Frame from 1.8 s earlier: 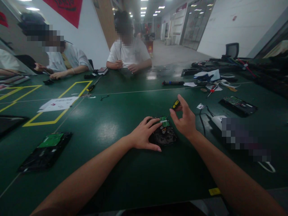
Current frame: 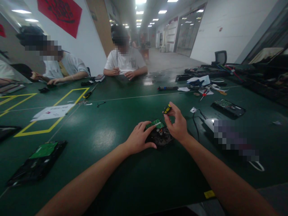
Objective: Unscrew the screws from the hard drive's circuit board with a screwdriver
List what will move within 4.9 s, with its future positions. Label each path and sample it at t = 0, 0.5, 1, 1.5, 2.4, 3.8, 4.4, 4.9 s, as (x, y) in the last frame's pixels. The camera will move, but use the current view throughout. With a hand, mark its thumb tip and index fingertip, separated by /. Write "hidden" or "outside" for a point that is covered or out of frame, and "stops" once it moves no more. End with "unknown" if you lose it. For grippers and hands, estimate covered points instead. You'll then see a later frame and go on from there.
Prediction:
black and yellow screwdriver: (166, 111) (164, 111) (160, 107) (156, 106) (152, 106) (148, 106) (149, 108) (148, 106)
hard drive with green circuit board: (159, 133) (160, 135) (160, 135) (155, 132) (154, 128) stops
left hand: (157, 148)/(157, 126) (157, 121)/(156, 112) (167, 108)/(166, 106) (164, 106)/(163, 104) (153, 100)/(158, 96) (150, 99)/(153, 98) (152, 99)/(155, 99) (148, 98)/(152, 99)
right hand: (166, 116)/(170, 103) (165, 115)/(166, 102) (164, 116)/(169, 103) (153, 144)/(155, 127) (154, 138)/(150, 126) (156, 138)/(149, 128) stops

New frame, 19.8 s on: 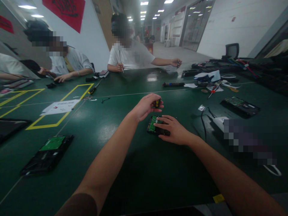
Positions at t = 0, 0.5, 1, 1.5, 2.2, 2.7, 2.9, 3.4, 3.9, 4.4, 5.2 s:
left hand: (160, 96)/(161, 98) (158, 96)/(162, 99) (160, 94)/(163, 100) (158, 95)/(158, 97) (157, 93)/(155, 97) (157, 94)/(161, 99) (157, 92)/(161, 99) (161, 95)/(161, 98) (159, 96)/(162, 101) (156, 94)/(157, 97) (158, 94)/(159, 97)

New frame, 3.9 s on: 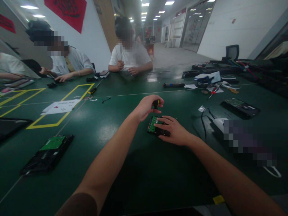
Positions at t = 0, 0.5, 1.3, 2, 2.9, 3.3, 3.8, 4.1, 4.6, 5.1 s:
left hand: (159, 97)/(163, 101) (157, 95)/(158, 97) (159, 95)/(160, 98) (157, 96)/(160, 98) (158, 96)/(160, 98) (158, 96)/(162, 99) (162, 97)/(164, 101) stops

